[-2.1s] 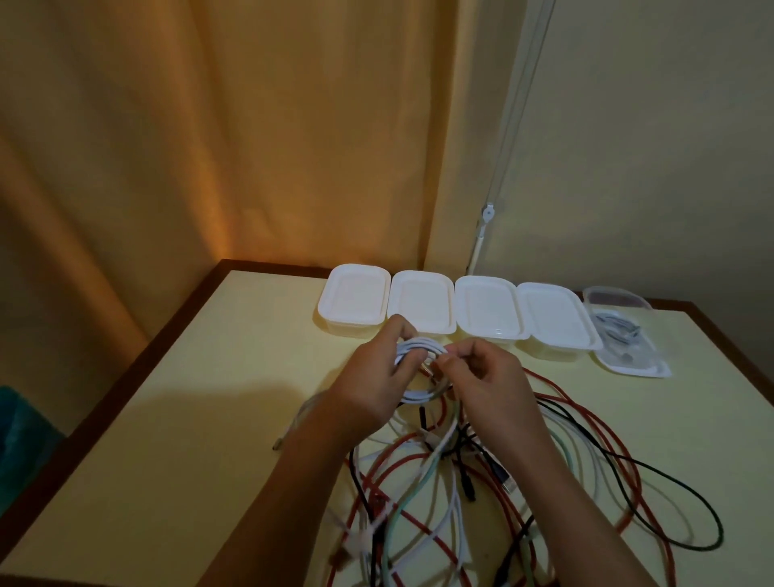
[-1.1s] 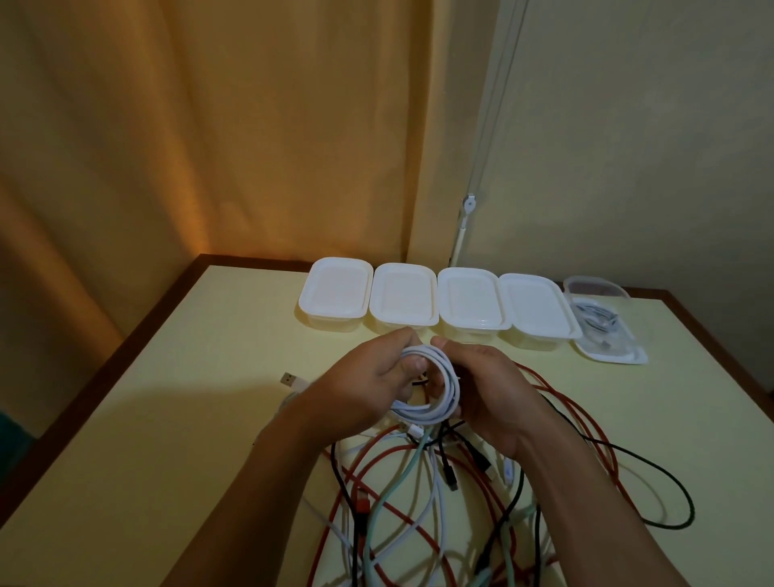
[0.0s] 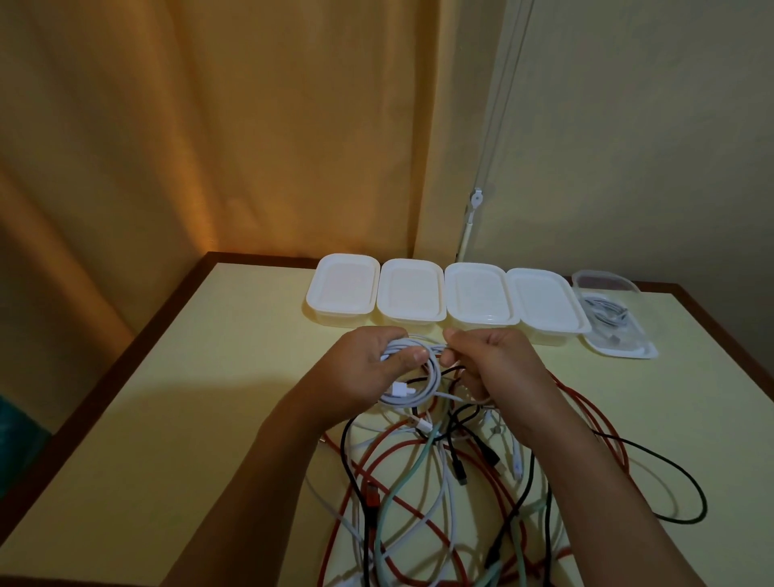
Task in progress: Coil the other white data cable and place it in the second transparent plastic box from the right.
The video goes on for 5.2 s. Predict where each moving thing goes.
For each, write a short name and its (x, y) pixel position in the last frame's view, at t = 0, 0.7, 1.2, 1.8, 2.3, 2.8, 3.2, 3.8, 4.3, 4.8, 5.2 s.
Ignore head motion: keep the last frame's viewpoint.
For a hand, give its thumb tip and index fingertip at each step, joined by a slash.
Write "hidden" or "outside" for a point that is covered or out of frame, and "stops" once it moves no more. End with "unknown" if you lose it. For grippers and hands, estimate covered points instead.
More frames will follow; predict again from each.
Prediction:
white data cable: (408, 372) (400, 339) (418, 338) (412, 367) (410, 363) (413, 361) (419, 364) (401, 354) (413, 350) (432, 351) (435, 354)
left hand: (430, 344)/(430, 358) (400, 305)/(408, 329) (404, 302)/(430, 324) (415, 335)/(419, 347) (413, 333)/(401, 343) (411, 330)/(402, 340) (420, 336)/(412, 346) (395, 327)/(387, 337) (407, 327)/(404, 346) (416, 321)/(428, 341) (433, 354)/(440, 344)
right hand: (445, 329)/(443, 370) (425, 331)/(406, 361) (423, 327)/(420, 340) (417, 346)/(411, 357) (419, 361)/(417, 361) (418, 346)/(409, 373) (452, 328)/(433, 354) (451, 337)/(438, 357) (420, 351)/(446, 354) (433, 341)/(448, 361) (441, 339)/(440, 354)

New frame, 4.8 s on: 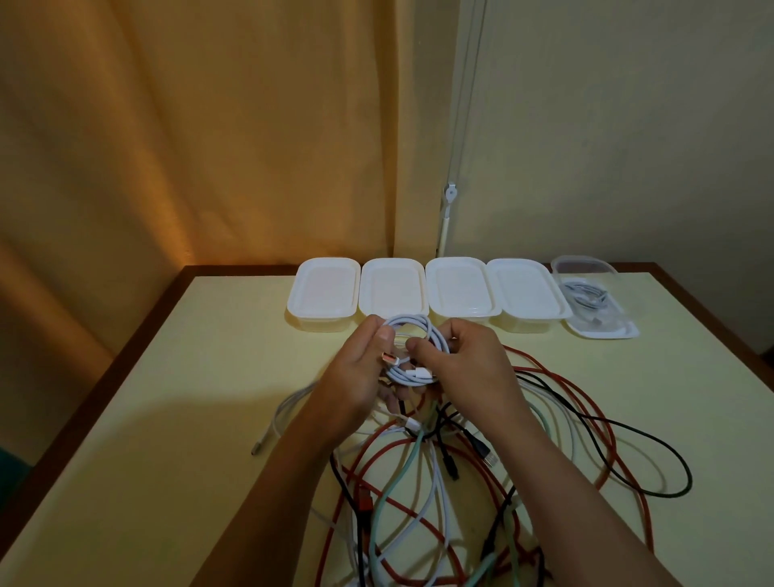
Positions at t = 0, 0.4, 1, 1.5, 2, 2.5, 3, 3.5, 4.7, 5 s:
white data cable: (414, 350) (416, 352) (398, 338) (385, 326) (402, 327) (413, 329) (407, 334) (401, 330) (400, 321) (397, 334)
left hand: (394, 321)/(409, 340) (412, 353)/(421, 342) (386, 338)/(397, 338) (377, 332)/(373, 336) (405, 342)/(399, 349) (409, 345)/(413, 350) (400, 344)/(395, 343) (401, 340)/(394, 340) (389, 332)/(390, 303) (429, 350)/(391, 286)
right hand: (414, 339)/(430, 358) (423, 337)/(423, 351) (434, 331)/(411, 339) (435, 338)/(420, 335) (425, 340)/(433, 313) (423, 335)/(429, 315) (409, 350)/(425, 320) (417, 337)/(423, 312) (443, 317)/(434, 322) (433, 327)/(429, 338)

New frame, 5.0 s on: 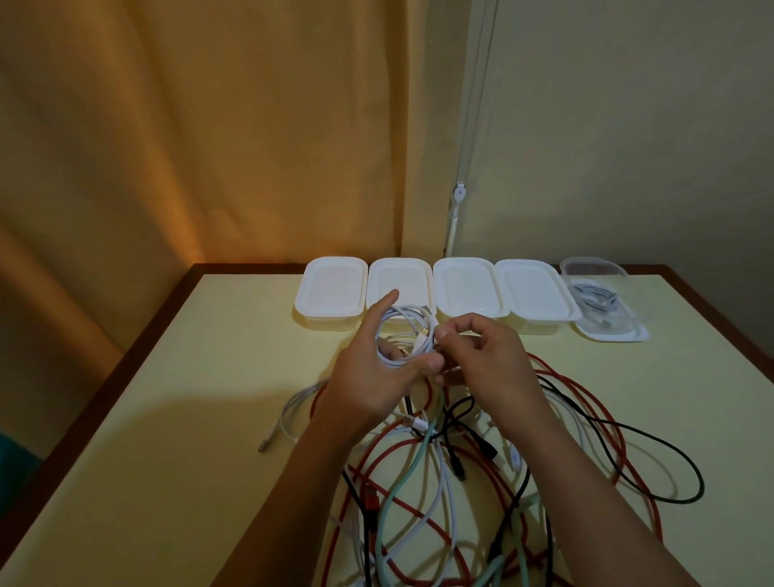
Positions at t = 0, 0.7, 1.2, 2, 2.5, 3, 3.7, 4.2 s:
white data cable: (405, 334) (394, 331) (394, 333) (404, 340) (424, 352) (412, 351) (424, 343) (476, 348)
left hand: (436, 350)/(399, 285) (414, 332)/(397, 300) (423, 348)/(404, 312) (429, 356)/(417, 304) (437, 374)/(435, 318) (437, 370)/(425, 312) (412, 362)/(426, 303) (481, 367)/(466, 301)
right hand: (441, 327)/(437, 338) (433, 334)/(422, 314) (433, 335)/(427, 316) (426, 336)/(427, 327) (436, 333)/(432, 327) (424, 353)/(406, 345) (476, 312)/(458, 296) (508, 341)/(499, 332)

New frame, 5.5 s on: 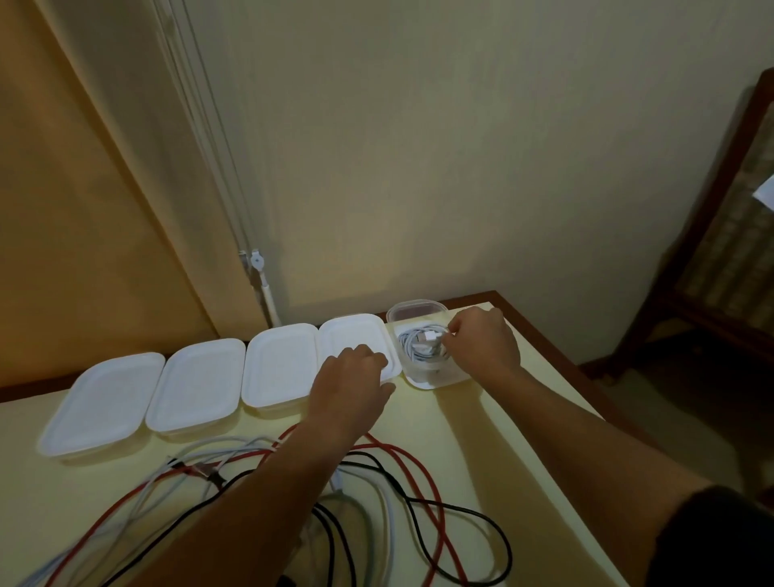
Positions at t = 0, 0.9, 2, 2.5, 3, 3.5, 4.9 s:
white plastic lid: (357, 340) (357, 340) (354, 341) (347, 314) (327, 302) (336, 355) (359, 363)
transparent plastic box: hidden hidden hidden (370, 341) (363, 342) (411, 314) (360, 352)
left hand: (396, 371)/(387, 348) (404, 364)/(386, 343) (394, 358)/(390, 352) (363, 334)/(360, 339) (338, 327)/(332, 328) (342, 362)/(341, 365) (346, 398)/(363, 384)
right hand: (451, 330)/(454, 329) (428, 335)/(430, 338) (385, 381)/(387, 374) (386, 350)/(387, 378) (389, 359)/(382, 377) (437, 318)/(420, 333) (391, 359)/(374, 379)

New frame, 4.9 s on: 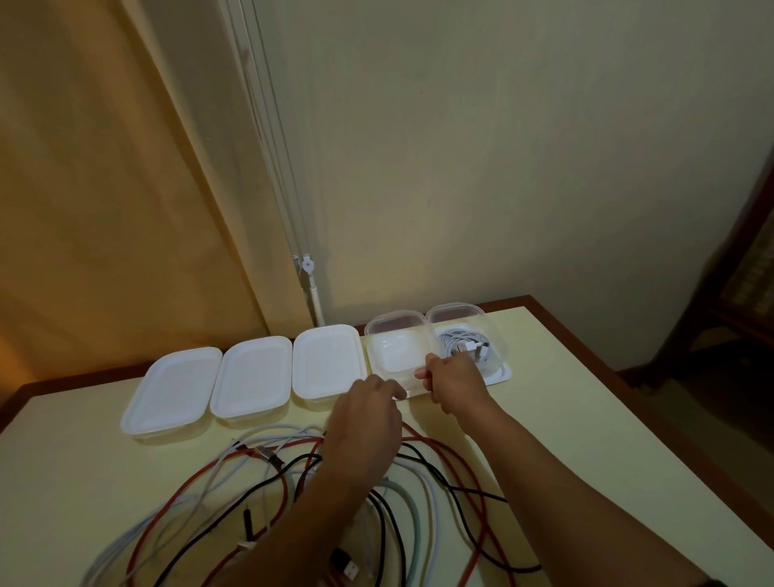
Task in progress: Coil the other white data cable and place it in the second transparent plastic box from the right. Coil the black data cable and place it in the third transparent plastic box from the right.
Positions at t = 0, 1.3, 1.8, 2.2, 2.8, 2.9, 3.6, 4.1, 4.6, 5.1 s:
black data cable: (386, 508) (386, 508) (386, 508) (315, 471) (290, 426) (280, 418) outside (78, 185) hidden hidden
left hand: (392, 393)/(406, 381) (375, 385)/(386, 360) (266, 449)/(284, 435) (234, 498)/(251, 472) (240, 470)/(250, 483) (221, 448)/(239, 469) (63, 136)/(102, 170) (76, 524)/(125, 537) outside outside
right hand: (431, 358)/(416, 377) (437, 383)/(435, 390) (365, 455)/(352, 448) (341, 465)/(339, 453) (339, 433)/(330, 435) (338, 429)/(328, 428) (56, 476)/(31, 567) (212, 134)/(154, 198) (196, 398)/(230, 425) (96, 369)/(131, 451)

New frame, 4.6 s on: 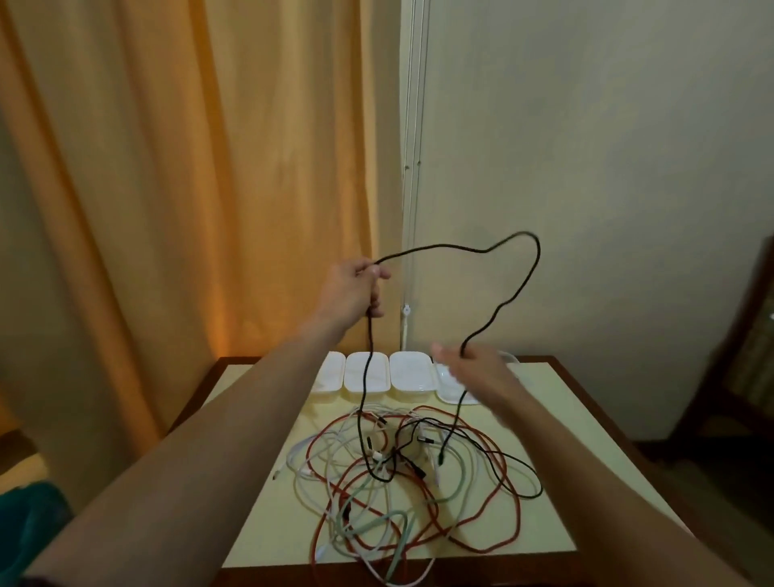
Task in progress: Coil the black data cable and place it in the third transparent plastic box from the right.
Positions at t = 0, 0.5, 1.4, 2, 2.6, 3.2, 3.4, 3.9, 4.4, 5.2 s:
black data cable: (478, 251) (429, 291) (444, 301) (420, 386) (389, 381) (394, 407) (398, 405) (384, 418) (369, 391) (375, 408)
left hand: (371, 269)/(386, 279) (418, 234)/(428, 241) (390, 414)/(392, 423) (333, 393)/(347, 402) (362, 389)/(365, 399) (336, 385)/(348, 384) (353, 400)/(363, 402) (375, 418)/(371, 435) (356, 390)/(360, 398) (365, 404)/(372, 426)
right hand: (432, 342)/(428, 358) (401, 331)/(410, 355) (436, 299)/(440, 319) (477, 440)/(477, 460) (402, 396)/(399, 380) (360, 438)/(349, 430) (363, 431)/(357, 428) (366, 428)/(381, 424) (389, 396)/(383, 408) (364, 417)/(369, 415)

